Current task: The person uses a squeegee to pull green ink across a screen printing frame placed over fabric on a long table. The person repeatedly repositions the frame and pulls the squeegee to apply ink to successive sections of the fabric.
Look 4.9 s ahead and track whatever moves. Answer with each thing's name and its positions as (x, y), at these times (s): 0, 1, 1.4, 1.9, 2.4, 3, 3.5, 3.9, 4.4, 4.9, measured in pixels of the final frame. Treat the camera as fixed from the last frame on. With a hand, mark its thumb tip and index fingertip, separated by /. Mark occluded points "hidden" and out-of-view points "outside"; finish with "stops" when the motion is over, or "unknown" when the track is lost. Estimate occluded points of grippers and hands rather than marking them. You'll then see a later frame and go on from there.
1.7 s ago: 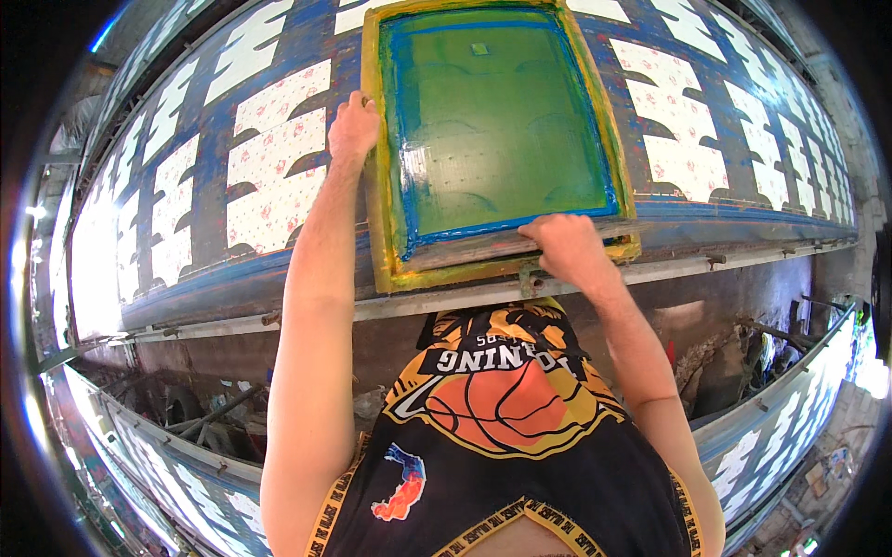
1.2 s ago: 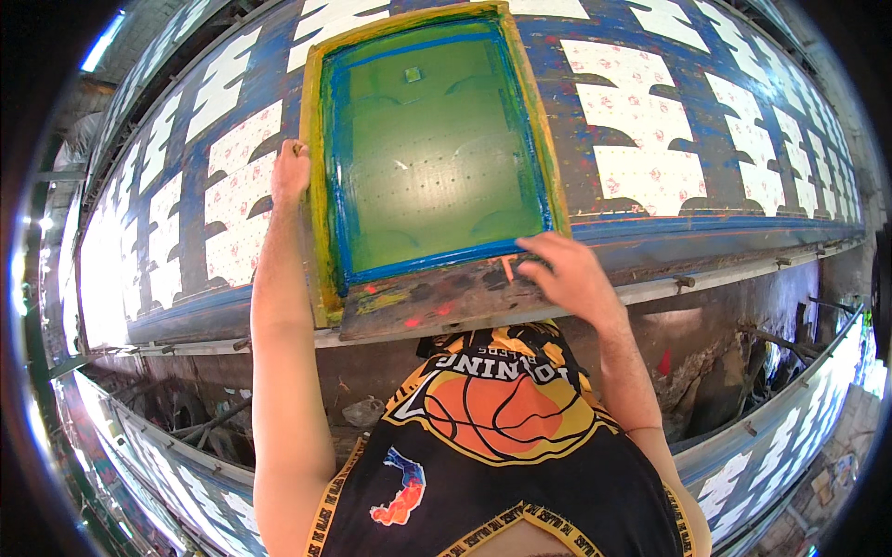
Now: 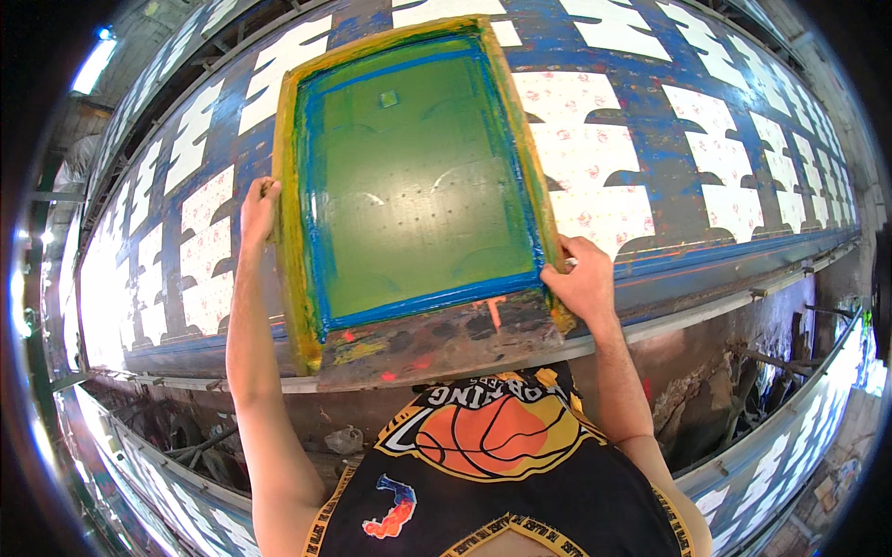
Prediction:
yellow screen printing frame with green mesh: (411, 184) (604, 182) (570, 175) (569, 182) (568, 183) (567, 171) (569, 170) (569, 174) (567, 187) (569, 185)
paint-stained wooden squeegee: (439, 343) (439, 343) (596, 318) (605, 302) (602, 296) (567, 134) (535, 41) (531, 54) (584, 226) (599, 281)
left hand: (275, 184)/(270, 181) (426, 153)/(411, 153) (434, 152)/(420, 152) (445, 151)/(428, 149) (447, 151)/(431, 149) (444, 154)/(430, 156) (438, 157)/(425, 159) (438, 156)/(423, 158) (442, 151)/(425, 151) (445, 148)/(428, 146)
right hand: (548, 268)/(554, 243) (673, 260)/(680, 234) (627, 336)/(609, 314) (632, 308)/(614, 289) (627, 299)/(609, 279) (586, 138)/(569, 128) (546, 44)/(546, 39) (549, 64)/(548, 57) (613, 227)/(601, 221) (630, 289)/(610, 275)

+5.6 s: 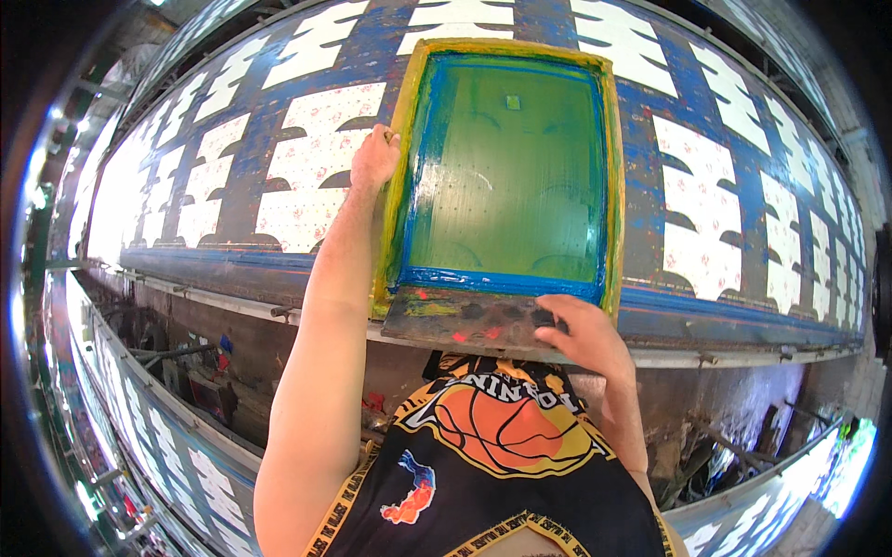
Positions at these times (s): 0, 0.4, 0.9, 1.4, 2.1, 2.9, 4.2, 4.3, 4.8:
yellow screen printing frame with green mesh: (507, 174) (507, 176) (511, 173) (625, 182) (693, 213) stops
paint-stained wooden squeegee: (488, 322) (491, 322) (491, 322) (491, 322) (491, 322) (690, 336) (686, 317) (686, 320) (684, 326)
left hand: (395, 135)/(386, 134) (391, 137)/(382, 137) (382, 139)/(374, 138) (494, 122)/(478, 116) (605, 160)/(590, 151) (684, 349)/(663, 338) (681, 330)/(663, 327) (683, 312)/(665, 310) (659, 218)/(641, 213)
right hand: (542, 332)/(545, 299) (603, 284)/(623, 259) (606, 286)/(624, 256) (704, 289)/(714, 263) (745, 308)/(753, 287) (667, 352)/(662, 333) (693, 338)/(686, 319) (700, 333)/(693, 313) (701, 325)/(697, 302)

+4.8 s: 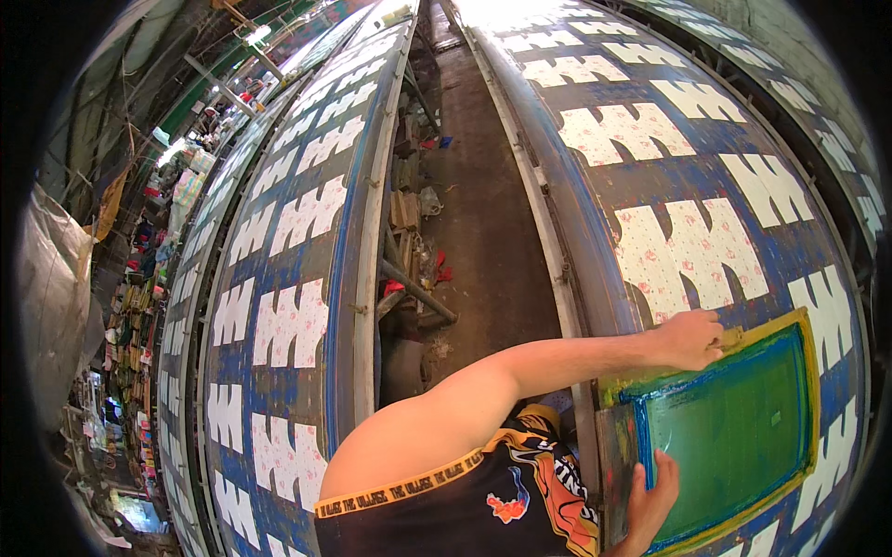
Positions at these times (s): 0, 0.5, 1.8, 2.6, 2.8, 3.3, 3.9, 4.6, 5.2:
yellow screen printing frame with green mesh: (722, 429) (718, 434) (711, 442) (711, 437) (710, 434) (710, 438) (709, 444) (714, 441) (724, 444)
paint-stained wooden squeegee: (622, 476) (621, 468) (640, 484) (759, 429) (788, 406) (802, 411) (658, 478) (618, 483) (611, 484)
left hand: (715, 357)/(711, 344) (737, 371)/(738, 347) (732, 352)/(740, 341) (738, 341)/(736, 331) (736, 340)/(734, 328) (735, 341)/(731, 328) (740, 337)/(738, 329) (734, 333)/(735, 324) (731, 325)/(731, 319)
right hand: (638, 469)/(658, 453) (596, 472)/(630, 449) (634, 523)/(651, 498) (759, 440)/(764, 427) (788, 415)/(792, 408) (801, 409)/(804, 411) (660, 500)/(666, 483) (605, 499)/(625, 482) (646, 551)/(660, 554)

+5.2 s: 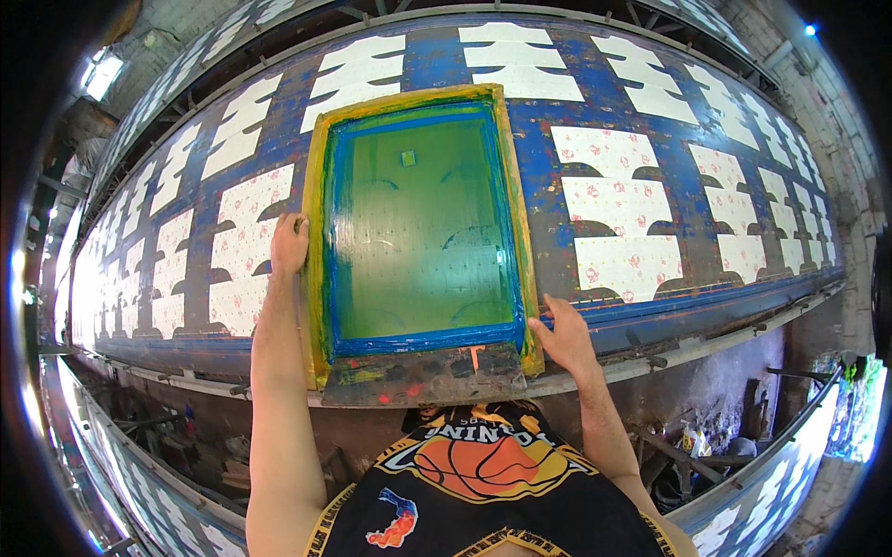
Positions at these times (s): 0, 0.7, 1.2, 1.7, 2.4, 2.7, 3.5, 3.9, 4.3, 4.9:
yellow screen printing frame with green mesh: (418, 230) (427, 226) (583, 208) (625, 217) (627, 222) (610, 224) (616, 228) (614, 224) stops
paint-stained wooden squeegee: (425, 376) (425, 376) (425, 376) (425, 376) (425, 376) (624, 351) (641, 327) (624, 264) (591, 155) (583, 143)
left hand: (304, 221)/(302, 218) (302, 220)/(299, 214) (442, 180)/(434, 175) (511, 191)/(500, 185) (515, 190)/(503, 187) (521, 189)/(507, 186) (529, 190)/(514, 186) (528, 191)/(515, 188) (521, 195)/(504, 187) (519, 193)/(504, 186)
right hand: (532, 321)/(546, 297) (533, 318)/(547, 293) (673, 291)/(676, 269) (698, 298)/(701, 277) (695, 311)/(699, 285) (667, 360)/(654, 341) (671, 330)/(654, 312) (650, 270)/(636, 251) (618, 160)/(608, 153) (614, 145)/(606, 138)

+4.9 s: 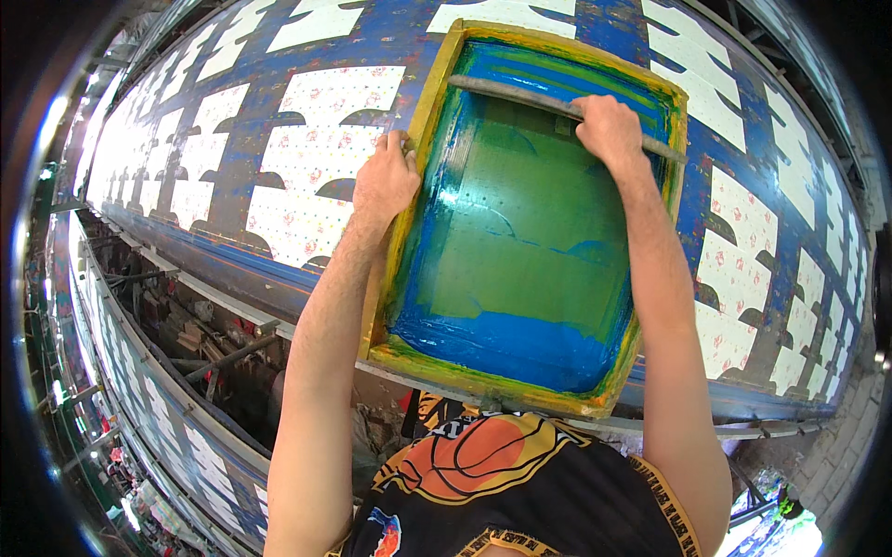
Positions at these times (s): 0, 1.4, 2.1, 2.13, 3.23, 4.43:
paint-stained wooden squeegee: (569, 110) (513, 286) (504, 336) (506, 333) (584, 83) (490, 367)
left hand: (411, 151)/(402, 138) (401, 126)/(404, 135) (403, 130)/(405, 141) (403, 131)/(405, 141) (396, 144)/(388, 150) (420, 134)/(404, 134)
right hand: (585, 122)/(579, 110) (535, 291)/(525, 279) (522, 345)/(513, 329) (524, 340)/(515, 325) (593, 91)/(584, 74) (510, 363)/(505, 349)

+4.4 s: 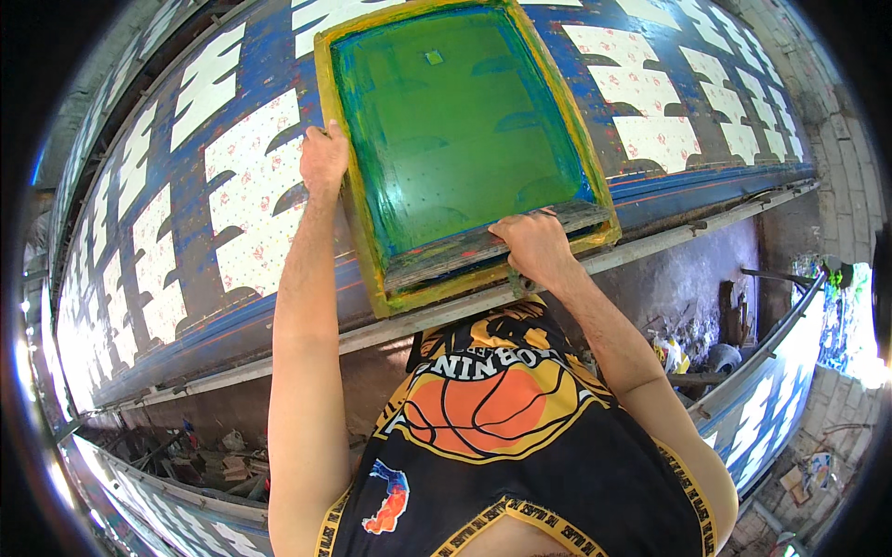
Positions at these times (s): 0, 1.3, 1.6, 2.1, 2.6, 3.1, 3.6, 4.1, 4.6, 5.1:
yellow screen printing frame with green mesh: (457, 142) (463, 127) (468, 124) (583, 89) (641, 99) (608, 115) (626, 114) (631, 113) (633, 114) (636, 108)
paint-stained wooden squeegee: (495, 244) (542, 239) (542, 239) (542, 239) (542, 239) (542, 239) (675, 210) (695, 196) (691, 190) (673, 147)
left hand: (332, 122)/(319, 135) (315, 135)/(303, 144) (308, 141)/(295, 145) (430, 71)/(409, 81) (539, 73)/(517, 78) (532, 77)/(507, 85) (549, 74)/(525, 80) (554, 73)/(530, 79) (556, 74)/(533, 78) (559, 74)/(538, 79)
right hand: (510, 243)/(498, 234) (581, 189)/(581, 173) (589, 187)/(589, 170) (679, 155)/(677, 142) (710, 166)/(708, 155) (709, 193)/(704, 173) (693, 217)/(678, 197) (705, 207)/(693, 185) (697, 200)/(680, 184) (677, 159)/(665, 142)

